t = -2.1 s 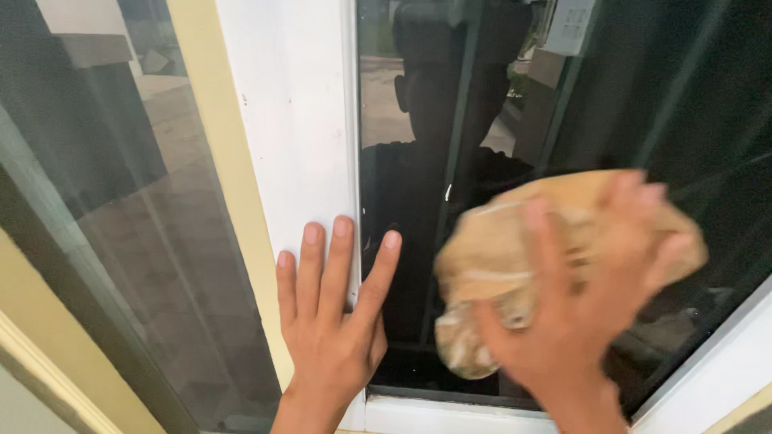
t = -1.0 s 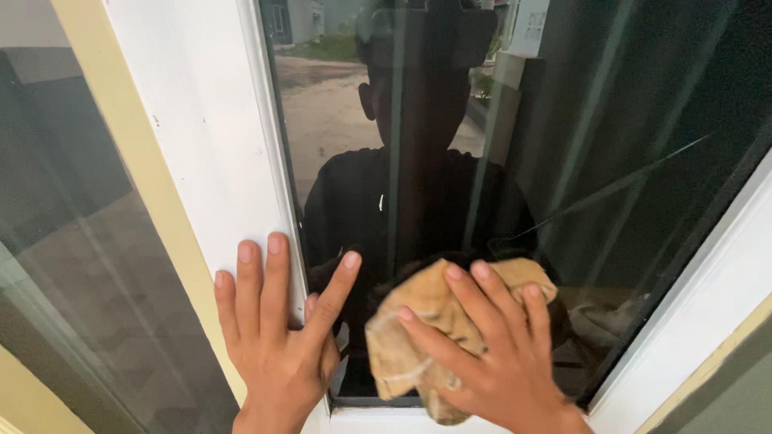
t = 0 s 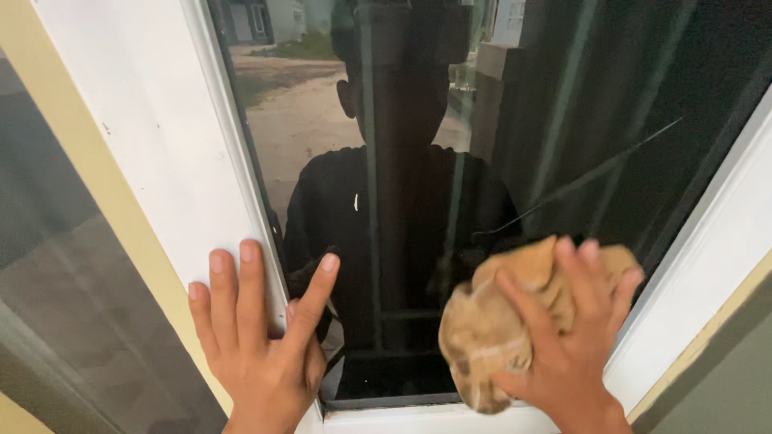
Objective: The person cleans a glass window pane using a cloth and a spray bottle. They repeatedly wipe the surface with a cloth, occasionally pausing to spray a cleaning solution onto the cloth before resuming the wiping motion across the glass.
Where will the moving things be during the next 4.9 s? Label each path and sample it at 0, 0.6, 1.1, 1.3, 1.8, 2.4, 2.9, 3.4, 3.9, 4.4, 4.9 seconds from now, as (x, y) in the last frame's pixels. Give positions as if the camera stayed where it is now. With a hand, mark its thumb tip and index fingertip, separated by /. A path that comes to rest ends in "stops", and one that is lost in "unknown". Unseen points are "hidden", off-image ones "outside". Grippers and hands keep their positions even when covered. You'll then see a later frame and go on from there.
tan cleaning cloth: (528, 311) (532, 292) (513, 307) (473, 228) (507, 311) (453, 350) (459, 256) (571, 283) (432, 349) (437, 309) (526, 265)
left hand: (283, 305)/(326, 261) (291, 301)/(329, 261) (292, 304)/(329, 261) (300, 307)/(332, 265) (292, 301)/(329, 262) (292, 305)/(327, 264) (293, 309)/(325, 266) (284, 308)/(320, 266) (291, 310)/(321, 266) (279, 302)/(308, 263) (282, 306)/(314, 264)
right hand: (471, 358)/(505, 278) (476, 319)/(502, 256) (459, 347)/(488, 261) (390, 259)/(439, 170) (464, 363)/(480, 274) (416, 410)/(418, 342) (397, 304)/(426, 219) (521, 318)/(552, 242) (403, 404)/(391, 336) (417, 328)/(400, 281) (484, 291)/(503, 222)

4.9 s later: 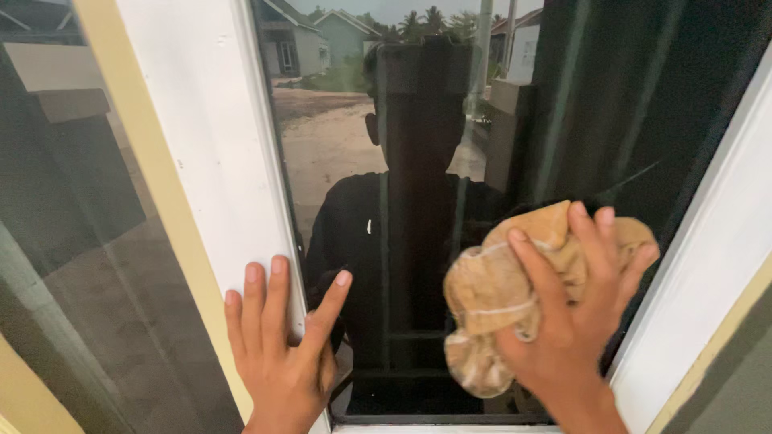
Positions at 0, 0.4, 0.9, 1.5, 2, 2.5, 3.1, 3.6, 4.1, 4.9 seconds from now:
tan cleaning cloth: (537, 283) (492, 366) (444, 318) (540, 284) (453, 363) (448, 301) (571, 291) (453, 364) (508, 282) (465, 294)
right hand: (497, 307)/(515, 243) (457, 428)/(457, 351) (419, 338)/(410, 289) (501, 301)/(529, 235) (429, 392)/(415, 347) (418, 318)/(409, 271) (537, 301)/(560, 266) (425, 405)/(412, 346) (490, 291)/(476, 256) (437, 289)/(421, 269)

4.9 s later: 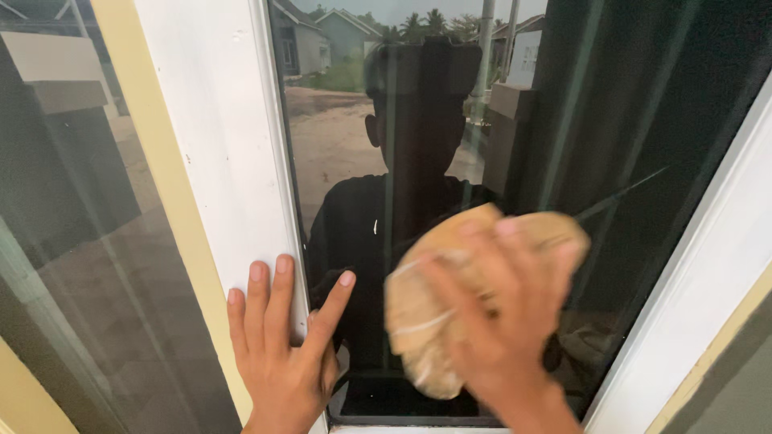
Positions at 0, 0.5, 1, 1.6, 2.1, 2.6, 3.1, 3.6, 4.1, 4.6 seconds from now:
tan cleaning cloth: (473, 287) (503, 312) (384, 299) (361, 223) (471, 247) (382, 284) (511, 221) (480, 329) (496, 253) (574, 283)
left hand: (313, 317)/(343, 277) (308, 316)/(343, 277) (310, 325)/(306, 303) (293, 285)/(208, 211) (289, 282)/(205, 213) (291, 287)/(210, 215) (292, 279)/(240, 220) (364, 295)/(382, 242) (393, 300)/(406, 251) (394, 302)/(412, 253)
right hand: (444, 283)/(428, 261) (464, 317)/(463, 278) (355, 335)/(332, 279) (328, 258)/(302, 185) (447, 270)/(421, 216) (358, 331)/(322, 270) (471, 240)/(476, 177) (461, 364)/(438, 314) (441, 290)/(465, 217) (527, 305)/(550, 243)

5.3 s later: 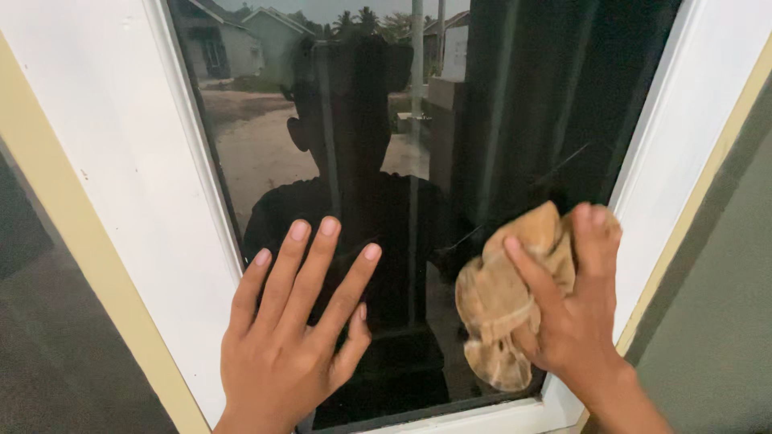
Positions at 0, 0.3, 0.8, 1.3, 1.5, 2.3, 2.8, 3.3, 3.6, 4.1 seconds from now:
tan cleaning cloth: (528, 283) (435, 264) (501, 260) (491, 318) (473, 272) (456, 320) (454, 321) (454, 318) (437, 254) (485, 286)
left hand: (353, 305)/(372, 252) (361, 311)/(363, 269) (347, 305)/(363, 251) (345, 308)/(361, 255) (348, 310)/(361, 255) (339, 307)/(354, 256) (339, 311)/(355, 257) (339, 308)/(354, 256) (343, 310)/(351, 264) (339, 315)/(351, 262)
right hand: (501, 297)/(516, 242) (403, 291)/(424, 218) (471, 287)/(477, 225) (460, 325)/(453, 290) (440, 296)/(441, 236) (402, 349)/(412, 293) (402, 343)/(417, 291) (401, 350)/(417, 281) (383, 279)/(417, 213) (452, 354)/(469, 276)

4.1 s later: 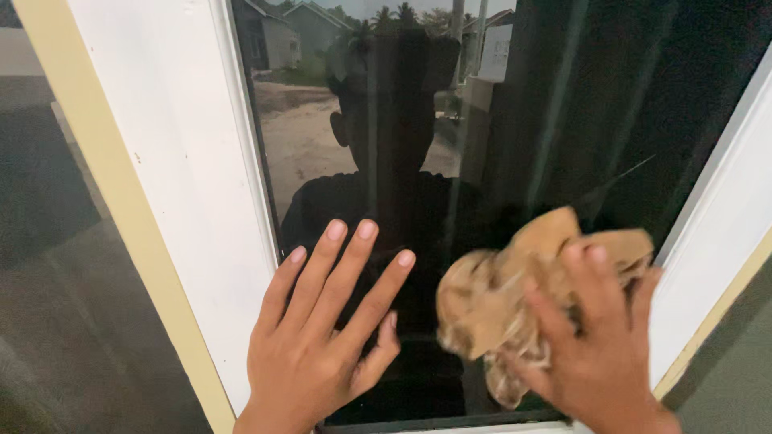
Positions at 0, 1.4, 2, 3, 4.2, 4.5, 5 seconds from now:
tan cleaning cloth: (537, 295) (490, 349) (460, 341) (509, 340) (515, 305) (422, 368) (502, 363)
left hand: (387, 312)/(405, 259) (379, 317)/(395, 265) (379, 314)/(392, 258) (367, 314)/(385, 269) (330, 377)/(326, 332) (355, 380)/(339, 336) (409, 433)/(404, 388)
right hand: (494, 363)/(522, 284) (476, 383)/(476, 337) (429, 398)/(435, 334) (488, 358)/(494, 315) (420, 331)/(427, 298) (404, 369)/(408, 341) (483, 367)/(511, 335)

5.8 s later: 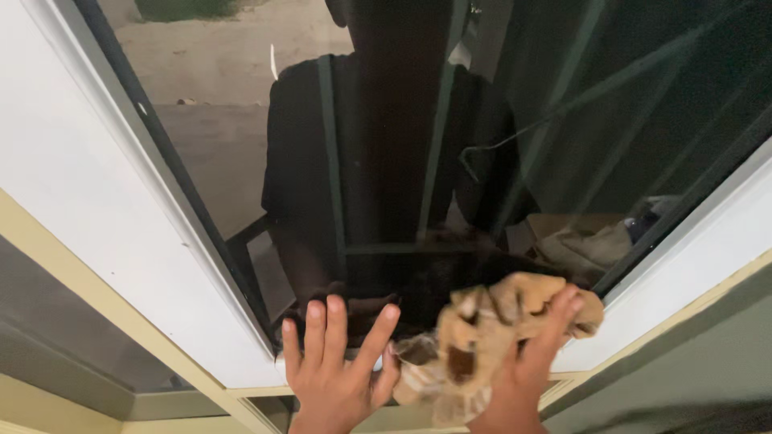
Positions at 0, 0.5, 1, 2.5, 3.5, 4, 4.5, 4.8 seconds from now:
tan cleaning cloth: (492, 340) (506, 344) (467, 337) (396, 330) (446, 295) (318, 285) (458, 266) (447, 126)
left hand: (386, 345)/(390, 308) (384, 351)/(392, 314) (379, 353)/(387, 312) (261, 318)/(238, 280) (263, 270)/(248, 215) (270, 276)/(240, 221) (271, 172)/(247, 48) (263, 175)/(238, 62)
right hand: (457, 345)/(506, 297) (492, 344)/(507, 307) (425, 375)/(468, 312) (376, 389)/(367, 324) (399, 356)/(425, 273) (337, 298)/(300, 255) (425, 278)/(440, 211) (369, 189)/(454, 38)

